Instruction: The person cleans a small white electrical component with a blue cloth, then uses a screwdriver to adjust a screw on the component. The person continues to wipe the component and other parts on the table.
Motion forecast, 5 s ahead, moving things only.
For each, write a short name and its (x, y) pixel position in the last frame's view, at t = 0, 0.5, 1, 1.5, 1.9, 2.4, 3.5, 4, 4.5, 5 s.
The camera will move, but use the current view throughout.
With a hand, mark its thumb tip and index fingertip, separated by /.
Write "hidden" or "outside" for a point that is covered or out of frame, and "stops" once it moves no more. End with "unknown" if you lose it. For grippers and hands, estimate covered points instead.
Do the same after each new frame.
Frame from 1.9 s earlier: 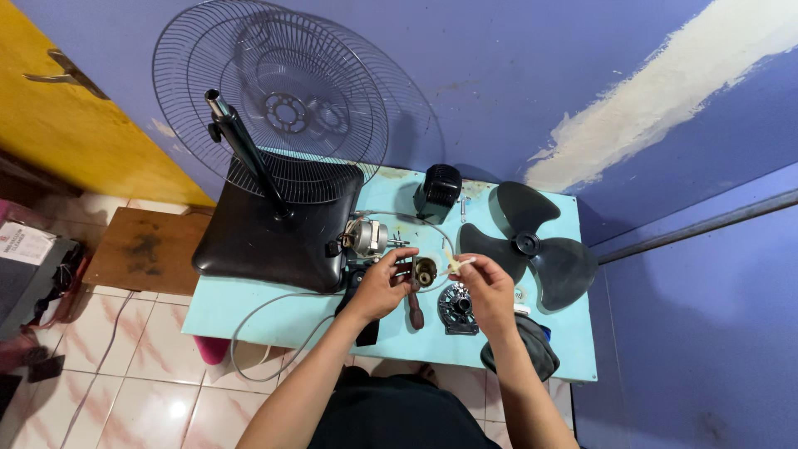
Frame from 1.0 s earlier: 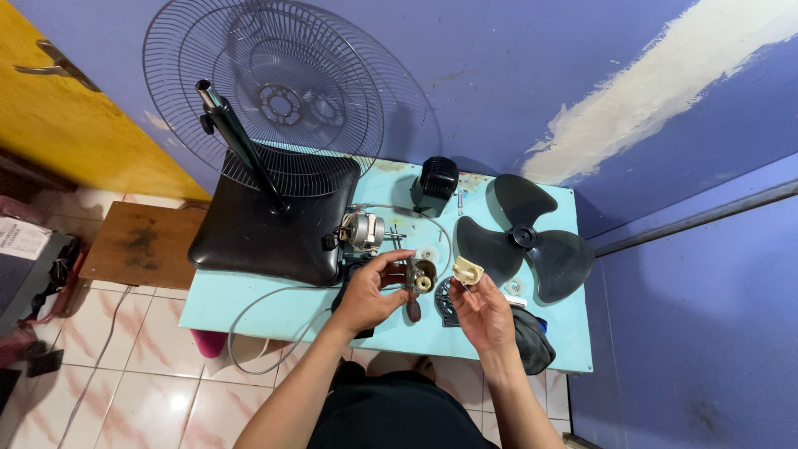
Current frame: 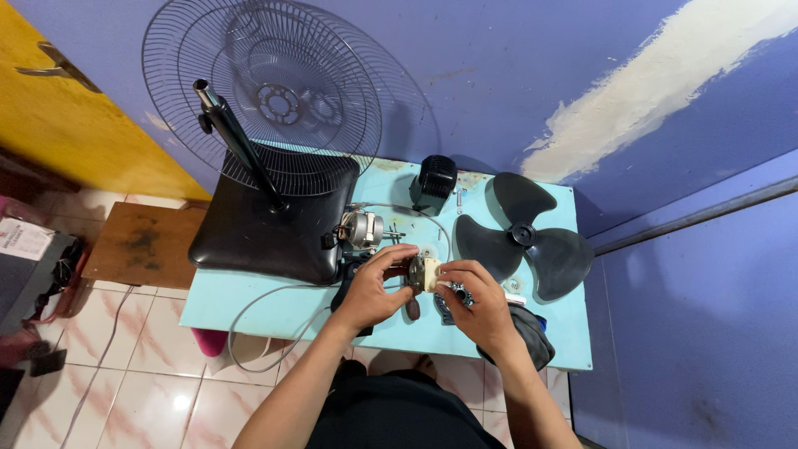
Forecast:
small metal gearbox housing with cream gear: (418, 274) (418, 273) (425, 276) (420, 268) (402, 263) (405, 270) (432, 265) (456, 266) (476, 279) (482, 277)
cream plastic gearbox cover: (430, 274) (428, 273) (436, 276) (455, 262) (455, 257) (446, 264) hidden hidden hidden hidden
left hand: (414, 291)/(418, 252) (420, 292)/(423, 251) (427, 293)/(430, 253) (416, 284)/(415, 249) (405, 275)/(392, 248) (407, 282)/(393, 258) (425, 276)/(424, 244) (454, 296)/(446, 247) (458, 282)/(459, 271) (461, 281)/(458, 268)
right hand: (438, 288)/(442, 278) (434, 287)/(439, 271) (433, 297)/(441, 265) (472, 267)/(469, 261) (462, 267)/(463, 265) (445, 273)/(449, 276) (435, 285)/(444, 252) (468, 283)/(465, 247) (496, 288)/(480, 249) (497, 286)/(490, 262)

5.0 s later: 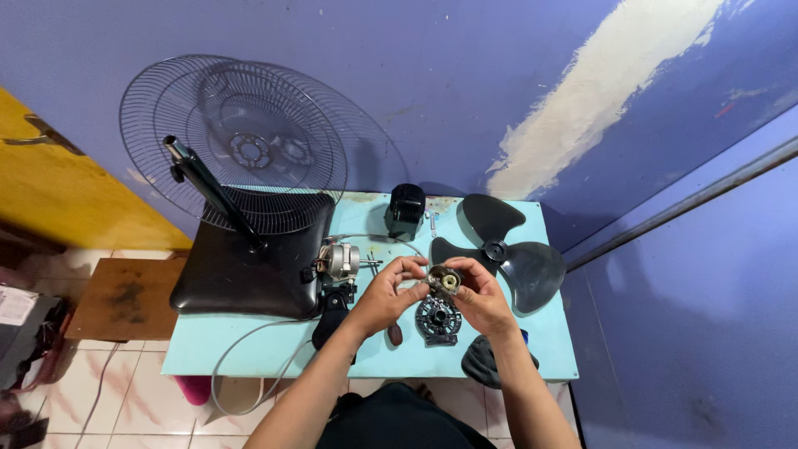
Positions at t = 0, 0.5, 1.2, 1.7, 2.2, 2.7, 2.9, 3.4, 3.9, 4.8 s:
small metal gearbox housing with cream gear: (445, 281) (451, 284) (442, 289) (444, 288) (405, 311) (404, 308) (411, 305) (422, 304) (420, 306) (417, 310)
grey and blue cloth: (491, 360) (491, 360) (480, 354) (484, 348) (408, 368) (400, 371) (420, 365) (443, 379) (444, 339) (432, 333)
left hand: (424, 286)/(422, 275) (448, 308)/(447, 273) (450, 308)/(442, 277) (436, 298)/(441, 274) (406, 332)/(408, 297) (408, 332)/(403, 298) (419, 327)/(411, 295) (425, 329)/(418, 297) (411, 315)/(417, 293) (402, 306)/(420, 292)
right hand: (459, 288)/(453, 266) (482, 287)/(478, 281) (482, 330)/(494, 333) (498, 318)/(496, 308) (425, 326)/(431, 312) (422, 335)/(425, 327) (440, 331)/(443, 322) (461, 331)/(455, 320) (456, 323)/(453, 309) (450, 311)/(448, 294)

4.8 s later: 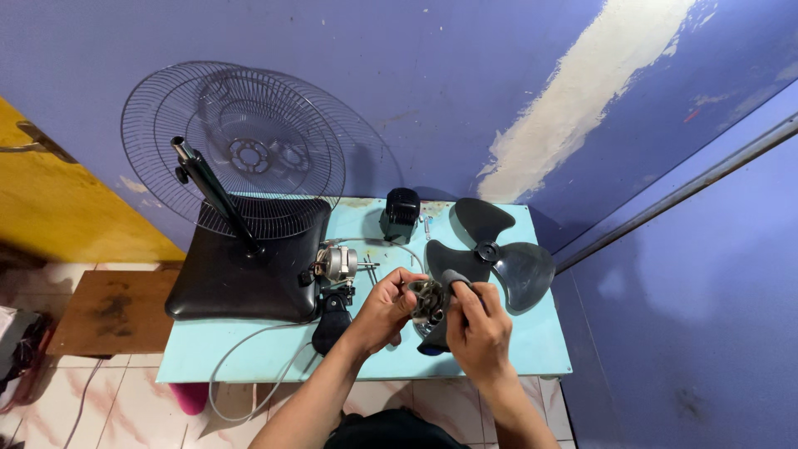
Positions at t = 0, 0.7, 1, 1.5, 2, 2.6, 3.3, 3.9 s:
grey and blue cloth: (445, 312) (419, 333) (436, 329) (413, 350) (432, 332) (429, 334) (423, 344) (425, 337)
right hand: (458, 296)/(456, 279) (431, 322)/(426, 313) (452, 305)/(451, 293) (434, 321)/(430, 312) (443, 307)/(446, 297) (448, 314)/(443, 302) (444, 306)/(449, 299) (438, 313)/(431, 303)

